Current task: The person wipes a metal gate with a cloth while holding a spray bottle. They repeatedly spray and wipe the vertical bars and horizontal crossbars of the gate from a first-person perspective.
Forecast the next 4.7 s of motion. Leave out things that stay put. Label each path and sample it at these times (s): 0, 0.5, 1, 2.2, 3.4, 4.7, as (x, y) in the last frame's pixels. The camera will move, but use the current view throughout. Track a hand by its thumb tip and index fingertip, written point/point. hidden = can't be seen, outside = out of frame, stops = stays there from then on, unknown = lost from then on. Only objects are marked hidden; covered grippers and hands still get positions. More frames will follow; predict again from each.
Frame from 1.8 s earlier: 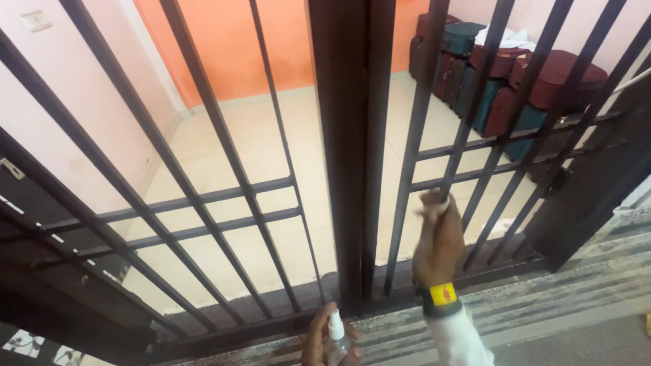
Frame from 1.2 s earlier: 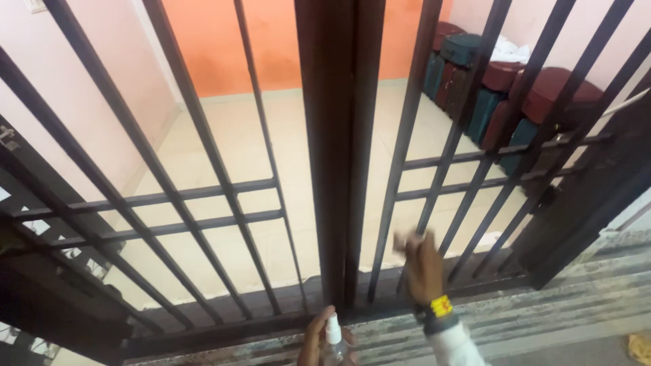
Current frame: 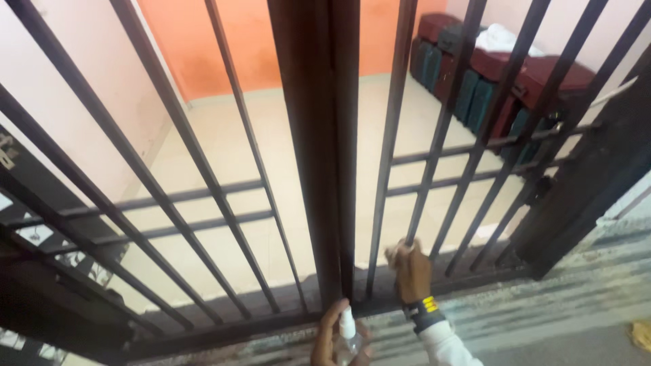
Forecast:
small clear spray bottle with white nozzle: (349, 340) (343, 337) (357, 319) (370, 322) (375, 318) (437, 278)
small beige cloth: (400, 250) (394, 278) (427, 205) (431, 241) (471, 214) (559, 190)
left hand: (365, 345)/(348, 305) (358, 343)/(343, 304) (374, 323)/(353, 285) (391, 327)/(366, 285) (395, 328)/(372, 285) (458, 289)/(431, 242)
right hand: (393, 247)/(395, 249) (398, 282)/(398, 274) (433, 206)/(430, 206) (435, 238)/(439, 233) (467, 214)/(470, 207) (556, 189)/(569, 178)

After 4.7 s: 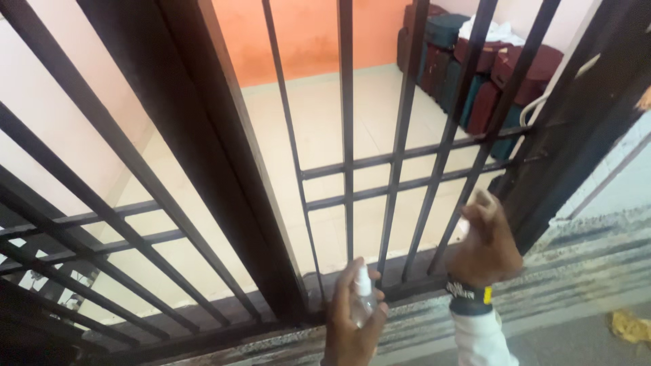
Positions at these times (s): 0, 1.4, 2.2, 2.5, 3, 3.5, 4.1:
small clear spray bottle with white nozzle: (363, 298) (381, 275) (381, 288) (392, 292) (403, 292) (413, 294) (414, 305)
small beige cloth: (481, 204) (417, 270) (430, 242) (438, 236) (446, 266) (524, 215) (488, 224)
left hand: (383, 309)/(359, 259) (399, 277)/(386, 242) (401, 287)/(373, 252) (414, 292)/(383, 257) (423, 295)/(397, 256) (434, 294)/(404, 253) (433, 306)/(409, 268)
right hand: (479, 203)/(490, 192) (419, 274)/(416, 273) (432, 240)/(429, 237) (439, 233)/(436, 230) (449, 274)/(443, 263) (518, 222)/(523, 208) (487, 221)/(481, 222)

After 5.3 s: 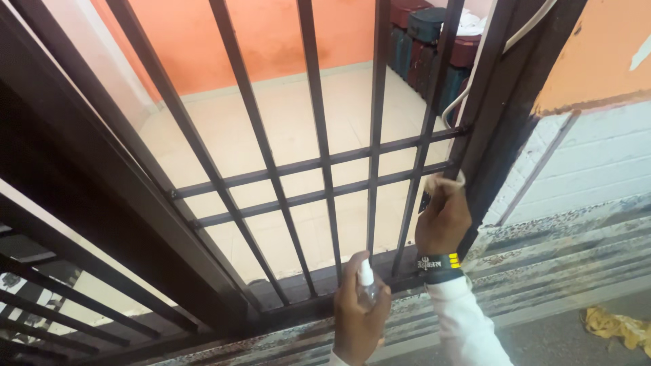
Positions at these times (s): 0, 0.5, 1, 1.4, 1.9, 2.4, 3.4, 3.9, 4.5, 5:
small clear spray bottle with white nozzle: (367, 288) (359, 289) (346, 288) (331, 295) (322, 295) (316, 300) (310, 304) (292, 288) (268, 310) (260, 315)
small beige cloth: (445, 183) (430, 213) (417, 250) (443, 177) (417, 270) (377, 225) (344, 260) (348, 212) (307, 205) (311, 242)
left hand: (385, 291)/(370, 256) (378, 290)/(362, 255) (365, 289)/(347, 255) (350, 293)/(331, 259) (342, 294)/(322, 260) (333, 299)/(312, 266) (329, 302)/(307, 268) (312, 283)/(289, 255) (290, 304)/(258, 276) (281, 309)/(250, 279)
right hand: (440, 189)/(438, 183) (424, 215)/(434, 203) (416, 246)/(415, 244) (441, 178)/(439, 168) (413, 270)/(407, 265) (372, 222)/(368, 224) (343, 255)/(341, 254) (346, 215)/(340, 212) (307, 212)/(303, 213) (311, 244)/(305, 237)

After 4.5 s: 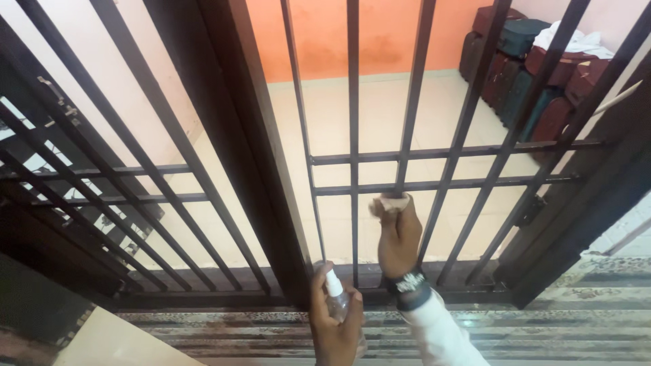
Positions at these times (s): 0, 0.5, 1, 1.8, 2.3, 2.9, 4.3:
small clear spray bottle with white nozzle: (337, 298) (328, 301) (288, 300) (292, 300) (286, 303) (261, 305) (267, 303)
small beige cloth: (390, 204) (385, 242) (383, 302) (353, 261) (340, 273) (313, 248) (307, 224)
left hand: (358, 298)/(331, 264) (349, 300)/(323, 265) (307, 292)/(280, 268) (312, 298)/(288, 267) (305, 300)/(280, 272) (282, 298)/(258, 273) (287, 300)/(268, 269)
right hand: (389, 211)/(384, 212) (385, 244)/(379, 237) (378, 298)/(381, 284) (347, 259)/(350, 257) (340, 270)/(343, 265) (310, 249)/(316, 235) (303, 227)/(303, 217)

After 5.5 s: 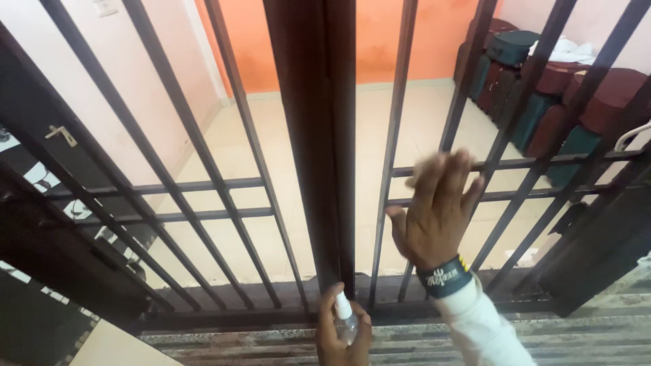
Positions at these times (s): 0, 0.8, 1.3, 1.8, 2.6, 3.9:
small clear spray bottle with white nozzle: (346, 320) (342, 306) (335, 281) (334, 299) (336, 308) (357, 312)
small beige cloth: (425, 173) (416, 196) (409, 216) (411, 213) (444, 226) (472, 149)
left hand: (365, 318)/(342, 283) (365, 300)/(336, 263) (357, 273)/(324, 243) (355, 294)/(324, 259) (359, 304)/(329, 268) (378, 313)/(353, 275)
right hand: (392, 212)/(438, 159) (382, 232)/(424, 187) (376, 245)/(412, 208) (376, 242)/(413, 204) (432, 230)/(436, 215) (429, 190)/(474, 138)

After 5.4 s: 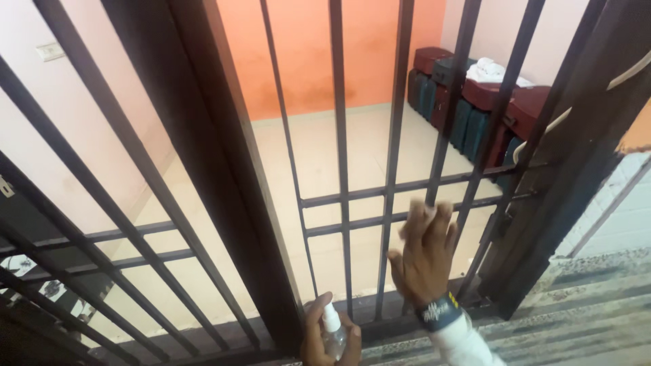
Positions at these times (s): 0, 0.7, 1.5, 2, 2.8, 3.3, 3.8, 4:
small clear spray bottle with white nozzle: (334, 333) (343, 345) (367, 244) (361, 255) stops
small beige cloth: (421, 217) (441, 186) (406, 210) (408, 220) (452, 162) (454, 164) (446, 180) (438, 189)
left hand: (353, 329)/(327, 297) (362, 337)/(338, 307) (381, 240)/(366, 205) (378, 257)/(364, 219) (378, 256)/(363, 220) stops
right hand: (390, 257)/(419, 206) (407, 231)/(442, 182) (384, 241)/(402, 203) (395, 236)/(398, 207) (419, 209)/(457, 157) (416, 207)/(453, 156) (410, 218)/(445, 170) (412, 225)/(443, 177)

